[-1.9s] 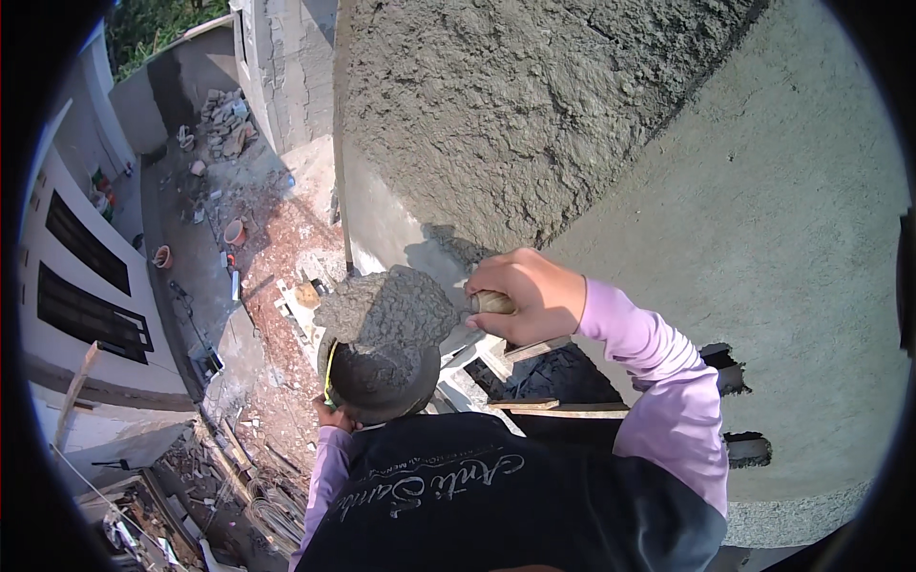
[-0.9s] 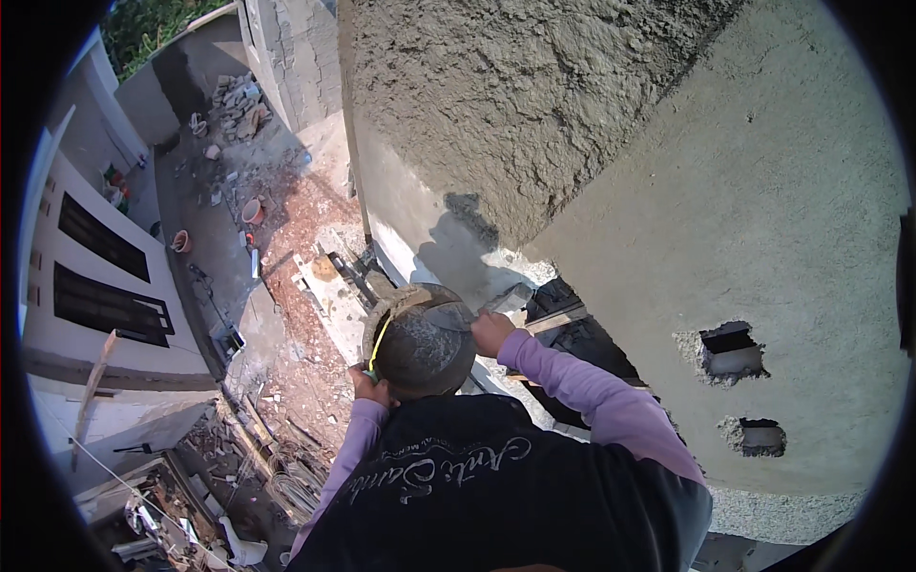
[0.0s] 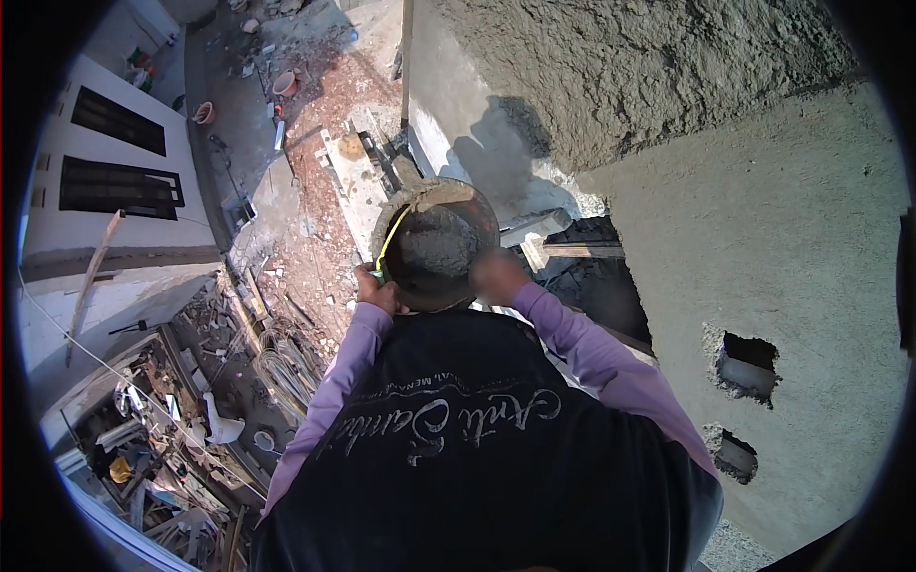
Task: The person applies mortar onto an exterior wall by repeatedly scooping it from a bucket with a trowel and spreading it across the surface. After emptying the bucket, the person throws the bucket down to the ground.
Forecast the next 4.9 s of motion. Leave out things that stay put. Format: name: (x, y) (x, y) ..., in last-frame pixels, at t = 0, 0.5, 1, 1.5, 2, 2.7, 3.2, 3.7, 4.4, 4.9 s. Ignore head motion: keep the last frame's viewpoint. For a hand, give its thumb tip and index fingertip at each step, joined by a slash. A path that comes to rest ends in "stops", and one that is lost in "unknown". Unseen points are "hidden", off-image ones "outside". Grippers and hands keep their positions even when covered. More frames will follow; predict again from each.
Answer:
white mortar bucket with yellow handle: (435, 243) (407, 245) (381, 246) (399, 231) (433, 243) (421, 239) (398, 235) (397, 238) (437, 247) (432, 251)
trowel with wooden handle: (461, 257) (456, 183) outside (500, 161) (487, 234) (455, 258) outside outside (475, 243) (453, 282)
left hand: (394, 283)/(375, 262) (371, 280)/(348, 266) (351, 296)/(329, 283) (367, 281)/(350, 267) (394, 281)/(380, 263) (384, 280)/(367, 269) (362, 276)/(346, 266) (366, 277)/(349, 260) (403, 278)/(392, 259) (398, 287)/(383, 269)
right hand: (476, 279)/(477, 265) (480, 199)/(488, 181) outside (525, 167)/(530, 168) (498, 242)/(497, 231) (470, 276)/(478, 262) outside outside (500, 261)/(496, 244) (470, 291)/(471, 285)

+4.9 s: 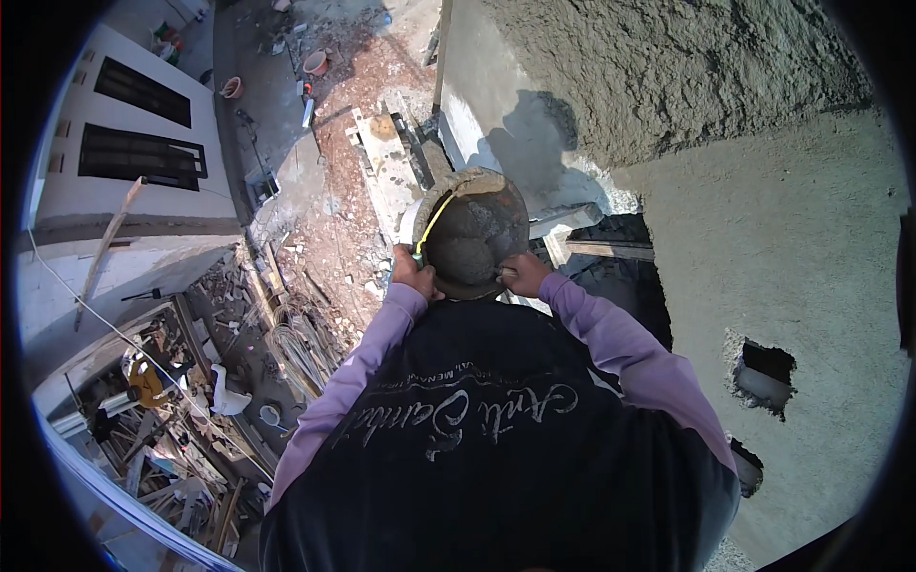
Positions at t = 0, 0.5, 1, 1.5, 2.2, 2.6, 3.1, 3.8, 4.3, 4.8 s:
white mortar bucket with yellow handle: (467, 233) (442, 225) (434, 214) (441, 217) (482, 242) (467, 225) (450, 219) (434, 225) (484, 236) (485, 241)
trowel with wooden handle: (484, 266) (503, 197) hidden (716, 143) (509, 257) (479, 254) (517, 184) (820, 77) (491, 247) (499, 238)
left hand: (429, 267)/(415, 247) (402, 257)/(386, 240) (393, 258)/(375, 242) (404, 256)/(388, 234) (443, 267)/(432, 244) (422, 257)/(406, 240) (402, 252)/(389, 236) (397, 273)/(380, 252) (434, 267)/(425, 242) (440, 272)/(429, 245)
right hand: (500, 276)/(502, 270) (526, 217)/(531, 198) unknown

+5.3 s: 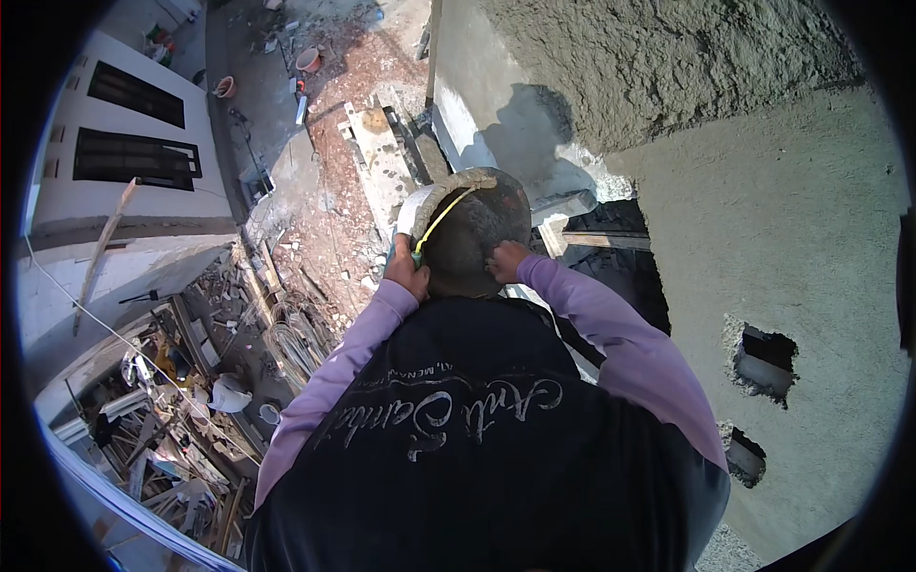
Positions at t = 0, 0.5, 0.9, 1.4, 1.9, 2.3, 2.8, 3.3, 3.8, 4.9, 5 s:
white mortar bucket with yellow handle: (462, 232) (454, 211) (428, 208) (437, 215) (478, 224) (480, 239) (468, 216) (449, 208) (459, 215) (482, 218) (484, 217)
trowel with wooden handle: (479, 257) (488, 237) (577, 139) hidden (502, 222) (519, 240) (499, 239) (766, 183) hidden hidden hidden
left hand: (420, 264)/(407, 241) (406, 248)/(392, 230) (382, 244)/(368, 225) (396, 250)/(383, 238) (428, 254)/(419, 237) (437, 265)/(428, 244) (419, 247)/(406, 232) (408, 245)/(392, 225) (413, 248)/(402, 232) (434, 248)/(426, 223) (434, 248)/(426, 223)
right hand: (496, 263)/(497, 254) (503, 253)/(509, 242) (625, 174)/(632, 149) unknown

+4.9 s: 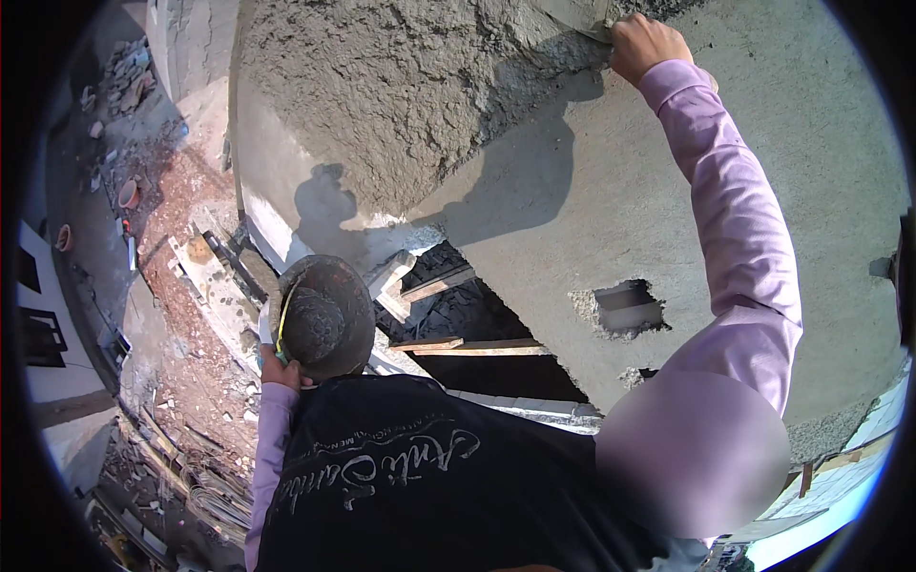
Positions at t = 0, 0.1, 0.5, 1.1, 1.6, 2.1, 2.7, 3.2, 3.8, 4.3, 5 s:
white mortar bucket with yellow handle: (321, 316) (322, 314) (309, 317) (316, 319) (318, 320) (311, 331) (314, 331) (315, 326) (323, 329) (315, 336) (311, 328)
trowel with wooden handle: (604, 29) (630, 26) (618, 68) (641, 112) (607, 45) (364, 306) (339, 298) (325, 298) (349, 312) (335, 347) (322, 329)
left hand: (292, 359)/(275, 339) (291, 360)/(275, 339) (283, 363)/(262, 340) (285, 363)/(272, 346) (287, 361)/(273, 347) (287, 369)/(255, 340) (285, 373)/(253, 332) (297, 359)/(264, 320) (308, 363)/(281, 320) (294, 376)/(268, 330) (286, 354)/(254, 335)
right hand: (611, 41)/(609, 27) (620, 32)/(609, 7) (640, 75)/(644, 86) (659, 112)/(656, 127) (633, 28)/(616, 39) (378, 317)/(380, 308) (348, 317)/(347, 309) (329, 306)/(329, 298) (362, 326)/(362, 323) (337, 366)/(337, 361) (342, 339)/(336, 323)

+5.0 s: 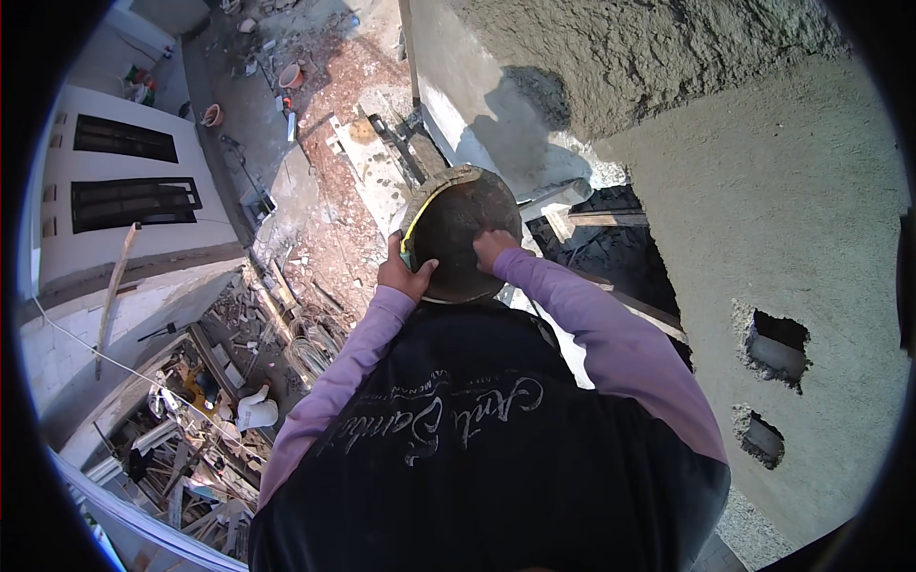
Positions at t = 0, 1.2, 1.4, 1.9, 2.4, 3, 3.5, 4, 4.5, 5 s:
white mortar bucket with yellow handle: (461, 235) (471, 188) (439, 143) (361, 53) (352, 39) (333, 95) (273, 127) (308, 58) (337, 21) outside
trowel with wooden handle: (474, 236) (493, 207) (481, 174) (425, 104) (407, 99) (394, 29) outside outside (392, 47) (370, 34)
left hand: (426, 255)/(397, 228) (441, 192)/(435, 154) (408, 149)/(402, 112) (340, 65)/(335, 35) (325, 57)/(320, 28) (296, 121)/(284, 105) (246, 153)/(232, 142) (271, 75)/(268, 61) (307, 18)/(313, 2) (287, 6)/outside
right hand: (491, 252)/(490, 233) (499, 231)/(503, 221) (495, 184)/(501, 171) (440, 113)/(435, 96) (421, 98)/(432, 102) (411, 35)/(421, 29) outside outside (402, 51)/(408, 50) (383, 43)/(391, 43)

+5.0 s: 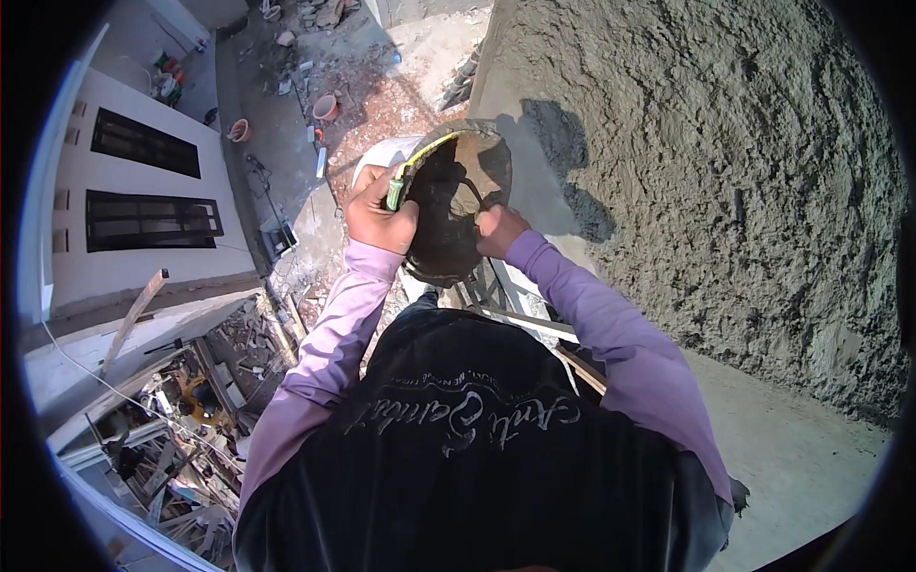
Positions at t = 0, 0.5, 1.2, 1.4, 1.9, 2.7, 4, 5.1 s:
white mortar bucket with yellow handle: (441, 197) (449, 228) (388, 236) (342, 250) (374, 221) (454, 189) (320, 234) (469, 212)
trowel with wooden handle: (474, 209) (475, 259) (452, 193) (436, 95) (658, 171) (478, 245) outside (471, 261)
left hand: (405, 199)/(408, 159) (420, 237)/(428, 198) (342, 255)/(331, 235) (310, 272)/(297, 252) (338, 230)/(331, 215) (427, 199)/(445, 161) (290, 259)/(280, 247) (435, 227)/(448, 192)
right hand: (489, 229)/(495, 226) (490, 264)/(497, 261) (486, 215)/(493, 192) (519, 96)/(521, 83) (680, 189)/(676, 192) (481, 248)/(484, 241) outside/(702, 11) (468, 268)/(467, 261)

